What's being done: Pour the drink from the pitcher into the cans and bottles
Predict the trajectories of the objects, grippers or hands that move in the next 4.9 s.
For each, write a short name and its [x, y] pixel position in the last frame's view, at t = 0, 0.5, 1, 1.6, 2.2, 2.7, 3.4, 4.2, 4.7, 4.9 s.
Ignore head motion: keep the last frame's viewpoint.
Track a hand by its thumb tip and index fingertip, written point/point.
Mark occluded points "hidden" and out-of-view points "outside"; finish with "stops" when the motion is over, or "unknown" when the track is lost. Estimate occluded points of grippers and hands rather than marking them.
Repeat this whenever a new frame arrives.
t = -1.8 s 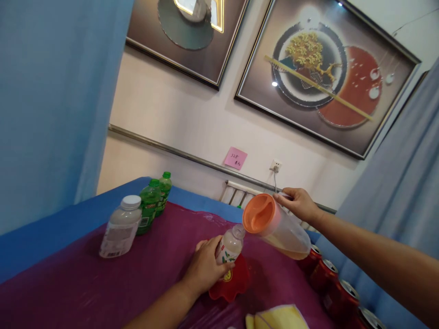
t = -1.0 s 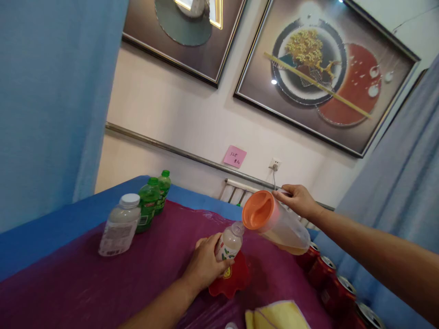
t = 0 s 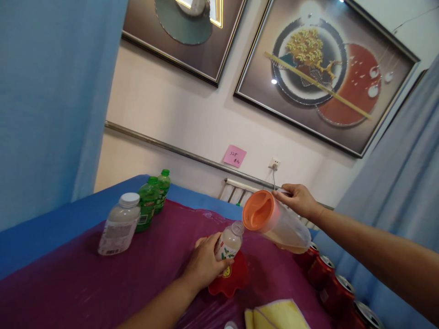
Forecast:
clear pitcher with orange lid: [276, 222] [277, 223] [276, 222] [276, 222] [277, 222] [276, 222] [275, 222] [274, 240] [273, 243] [273, 244]
left hand: [229, 262]/[225, 238] [229, 262]/[225, 238] [230, 263]/[225, 238] [229, 262]/[225, 238] [229, 262]/[226, 239] [229, 262]/[225, 237] [229, 261]/[226, 239] [231, 248]/[224, 233] [234, 249]/[224, 231] [232, 245]/[223, 234]
right hand: [272, 193]/[290, 199] [272, 193]/[290, 200] [271, 192]/[290, 199] [271, 193]/[289, 200] [272, 193]/[291, 200] [271, 194]/[289, 201] [271, 194]/[289, 201] [297, 214]/[303, 231] unknown

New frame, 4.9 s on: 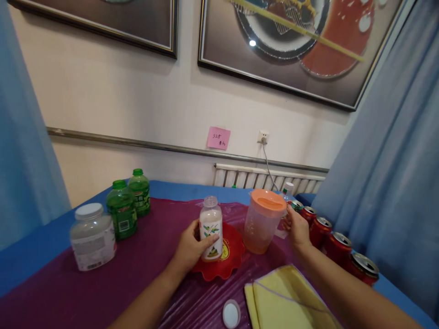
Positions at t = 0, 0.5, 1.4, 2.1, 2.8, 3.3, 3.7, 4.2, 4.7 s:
clear pitcher with orange lid: [264, 221] [262, 221] [258, 204] stops
small bottle with leaf label: [211, 229] [215, 232] [217, 235] stops
left hand: [218, 234]/[210, 223] [222, 244]/[215, 222] [220, 250]/[215, 227] [221, 252]/[215, 227] stops
right hand: [288, 204]/[290, 218] [282, 197]/[288, 212] [256, 174]/[275, 180] [253, 174]/[272, 179] stops

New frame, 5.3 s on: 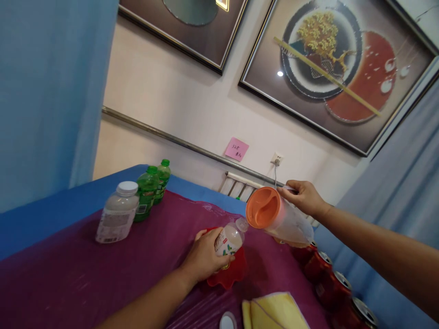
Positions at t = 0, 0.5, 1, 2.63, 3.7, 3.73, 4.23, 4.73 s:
clear pitcher with orange lid: [279, 218] [279, 217] [279, 217] [273, 238] [287, 235] stops
white bottle cap: [228, 322] [228, 322] [228, 322] [228, 322] [232, 315] [238, 284] [250, 225] [248, 231]
left hand: [230, 259]/[229, 235] [230, 259]/[228, 234] [230, 259]/[228, 234] [233, 248]/[228, 227] [233, 245]/[225, 227] [233, 245]/[225, 227] [233, 260]/[233, 232] [234, 263]/[238, 237]
right hand: [278, 189]/[295, 196] [277, 189]/[295, 196] [277, 189]/[296, 195] [298, 224]/[299, 239] outside/[222, 302] [231, 314]/[227, 288] [253, 227]/[255, 225] [249, 236]/[249, 227]

